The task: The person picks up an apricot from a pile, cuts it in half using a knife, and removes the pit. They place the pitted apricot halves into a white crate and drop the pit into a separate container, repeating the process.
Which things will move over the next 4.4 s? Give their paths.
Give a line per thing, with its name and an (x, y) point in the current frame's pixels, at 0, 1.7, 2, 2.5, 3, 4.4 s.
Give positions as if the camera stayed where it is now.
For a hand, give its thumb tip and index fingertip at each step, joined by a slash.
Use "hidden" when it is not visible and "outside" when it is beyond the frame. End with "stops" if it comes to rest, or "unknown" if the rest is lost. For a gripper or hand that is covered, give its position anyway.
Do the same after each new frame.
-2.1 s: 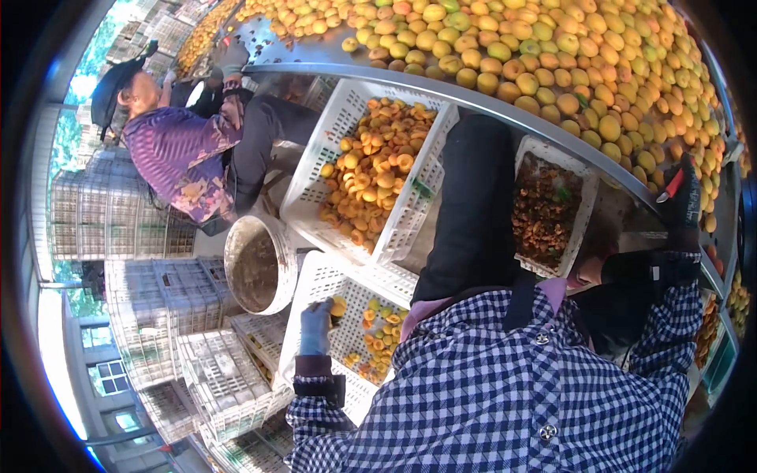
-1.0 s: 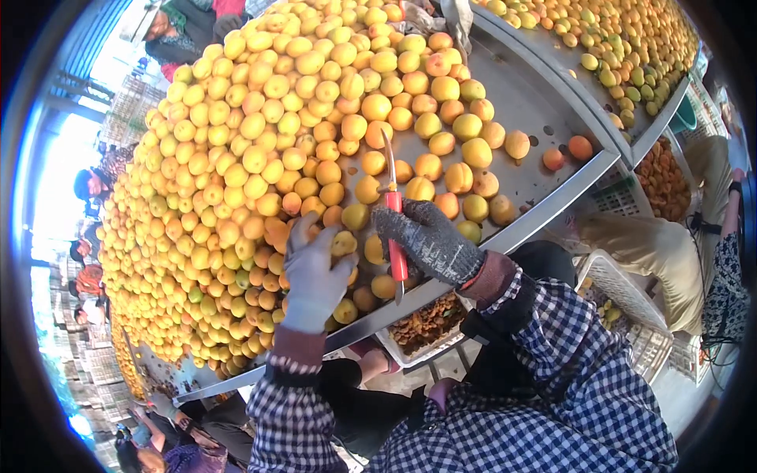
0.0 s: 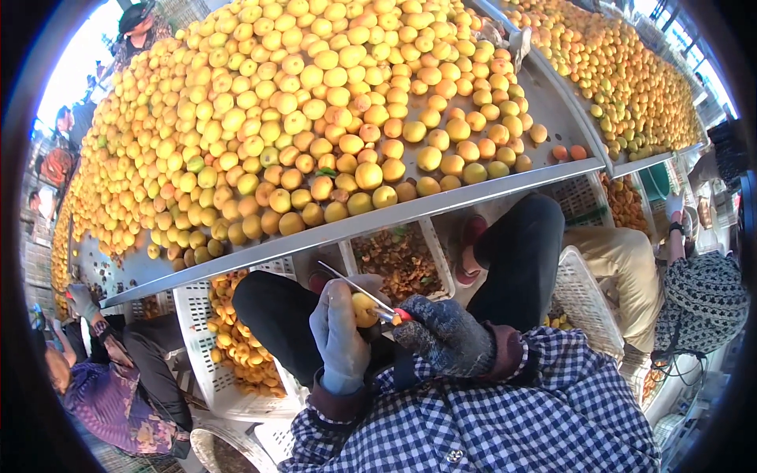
red-handled curved knife: (376, 304) (393, 315) (383, 283) (391, 286) (390, 283) (362, 271)
yellow apricot: (362, 310) (381, 304) (378, 285) (388, 280) (381, 284) (349, 277)
left hand: (327, 283)/(370, 283) (328, 296)/(358, 239) (327, 274)/(342, 232) (381, 296)/(381, 248) (369, 303)/(370, 255) (322, 293)/(338, 249)
right hand: (397, 340)/(393, 317) (414, 351)/(408, 321) (403, 325)/(387, 307) (409, 327)/(397, 305) (418, 320)/(403, 306) (385, 307)/(385, 295)

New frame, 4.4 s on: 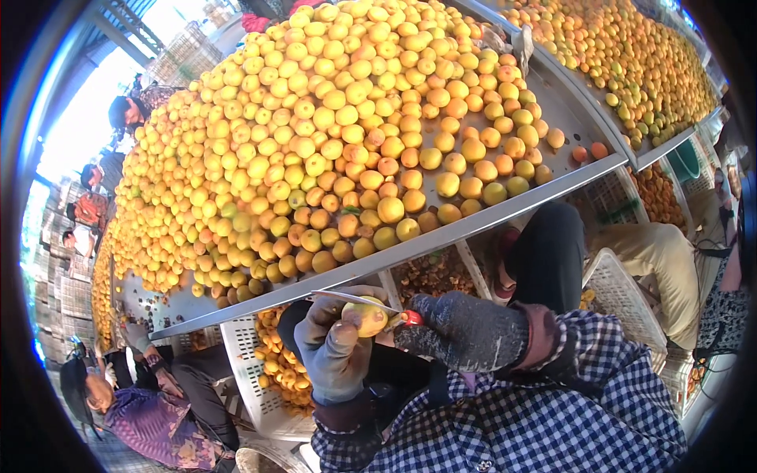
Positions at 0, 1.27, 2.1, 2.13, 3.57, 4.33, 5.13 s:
red-handled curved knife: (381, 307) (356, 216) (355, 189) (354, 189) (363, 205) (377, 189) (481, 293)
yellow apricot: (364, 317) (348, 208) hidden hidden (355, 221) hidden (453, 271)
left hand: (339, 334)/(356, 290) (358, 202)/(364, 199) (380, 236)/(353, 199) (378, 229)/(353, 196) (378, 222)/(347, 209) (371, 228)/(373, 217) (431, 280)/(442, 241)
right hand: (402, 340)/(405, 327) (376, 228)/(387, 229) (357, 215)/(354, 200) (357, 214)/(354, 199) (356, 228)/(352, 206) (386, 211)/(383, 209) (495, 325)/(478, 303)

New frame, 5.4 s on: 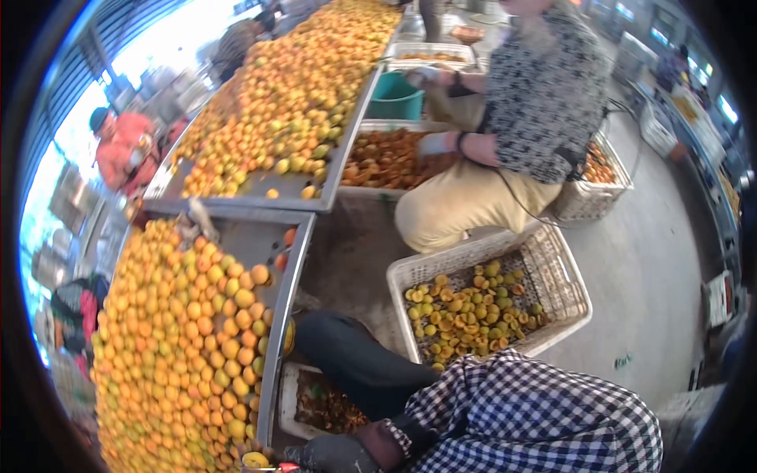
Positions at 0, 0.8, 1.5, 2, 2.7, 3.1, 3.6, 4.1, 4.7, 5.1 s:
red-handled curved knife: (274, 468) (295, 456) (287, 466) (283, 466) (279, 466) (264, 464) (275, 464) (280, 470) outside (267, 468)
yellow apricot: (255, 461) (264, 465) outside outside outside outside outside outside outside outside
left hand: (278, 465)/(254, 456) outside/(253, 453) outside/(255, 462) outside/(258, 468) outside/(239, 462) outside/(242, 468) outside/(249, 467) outside/(258, 472) outside outside/(258, 472)
right hand: outside/(287, 472) (323, 472)/(310, 465) outside/(306, 471) outside outside/(289, 468) outside/(281, 470) outside/(297, 468) outside/(303, 469) outside/(299, 472) outside/(287, 472)

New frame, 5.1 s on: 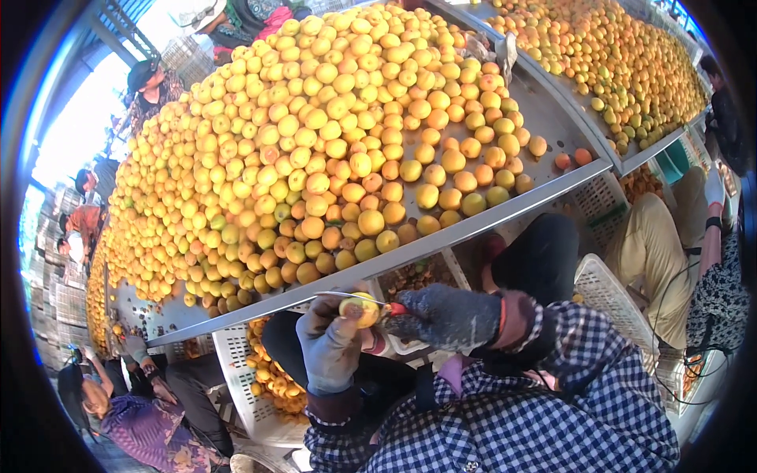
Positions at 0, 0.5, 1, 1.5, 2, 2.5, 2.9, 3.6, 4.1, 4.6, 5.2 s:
red-handled curved knife: (374, 303) (357, 309) (363, 303) (387, 293) (390, 284) (400, 267) (399, 312) (316, 366) (339, 318) (378, 281) (436, 208)
yellow apricot: (360, 310) (350, 309) (363, 305) (382, 321) (395, 330) (408, 311) (397, 358) outside hidden hidden hidden
yellow apricot half: hidden hidden hidden hidden (323, 387) outside hidden hidden hidden hidden hidden
left hand: (346, 319)/(355, 298) (362, 301)/(357, 287) (369, 308)/(371, 286) (365, 332)/(370, 286) (295, 374)/(329, 338) outside/(335, 471) (342, 377)/(351, 334) outside (410, 451)/(403, 455) (402, 449)/(400, 449) (391, 464)/(381, 470)
right hand: (390, 333)/(389, 325) (396, 344)/(390, 320) (398, 331)/(394, 306) (391, 345)/(388, 302) (398, 317)/(384, 321) (406, 304)/(400, 294) (411, 360)/(395, 344) (344, 392)/(346, 386) (350, 337)/(361, 331) (363, 290)/(373, 283) (449, 231)/(462, 224)

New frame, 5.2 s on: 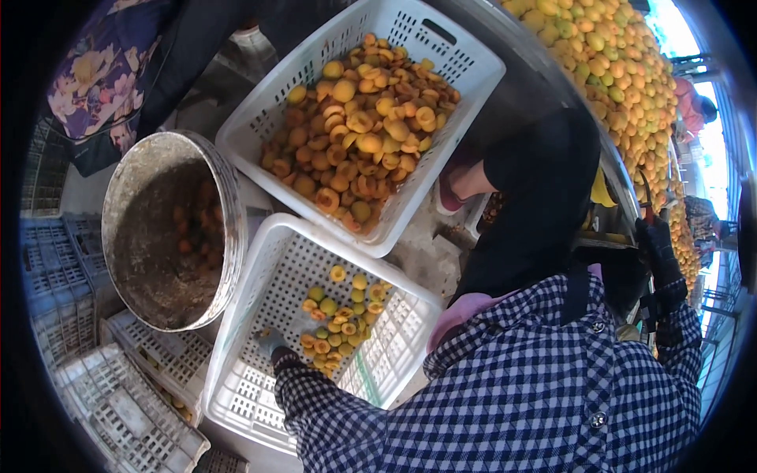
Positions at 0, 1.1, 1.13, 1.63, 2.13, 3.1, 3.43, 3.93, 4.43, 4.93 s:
red-handled curved knife: (648, 207) (635, 227) (640, 230) (669, 225) (665, 215) (652, 196) (655, 227) (629, 232) (618, 219) (655, 213)
yellow-orange apricot: hidden hidden hidden hidden (635, 134) (666, 184) (653, 213) (642, 227) (652, 210) (663, 189)
orange apricot piece: (264, 333) (170, 248) (173, 238) hidden hidden hidden hidden hidden hidden hidden
left hand: (278, 328)/(256, 325) (175, 263)/(148, 244) (173, 262)/(144, 250) (614, 134)/(615, 136) (630, 154)/(633, 145) (678, 174)/(656, 174) (658, 200)/(644, 199) (641, 218)/(632, 219) (653, 173)/(640, 205) (674, 151)/(658, 168)
right hand: (640, 220)/(641, 226) (589, 209)/(584, 209) (597, 211)/(592, 210) (662, 227)/(656, 226) (660, 211)/(655, 214) (649, 201)/(646, 204) (653, 243)/(652, 227) (633, 255)/(624, 245) (623, 243)/(618, 240) (662, 235)/(649, 228)

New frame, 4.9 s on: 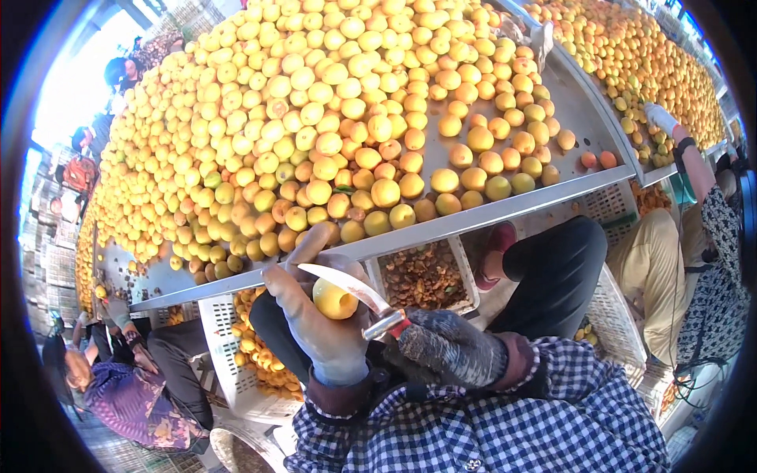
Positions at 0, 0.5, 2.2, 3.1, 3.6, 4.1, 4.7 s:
red-handled curved knife: (378, 312) (391, 297) (334, 190) (381, 147) (428, 76) (446, 148) (437, 178)
yellow-orange apricot: (336, 296) (385, 290) (334, 187) (355, 195) (338, 159) (338, 164) (355, 194)
left hand: (267, 269)/(333, 241) (326, 275)/(354, 223) (328, 168)/(339, 173) (360, 184)/(359, 148) (354, 176)/(344, 144) (355, 180)/(347, 150) (379, 214)/(377, 189)
right hand: (403, 339)/(385, 341) (414, 334)/(405, 322) (378, 213)/(380, 190) (372, 184)/(373, 169) (395, 99)/(402, 87) (394, 154)/(394, 143) (390, 191)/(385, 175)

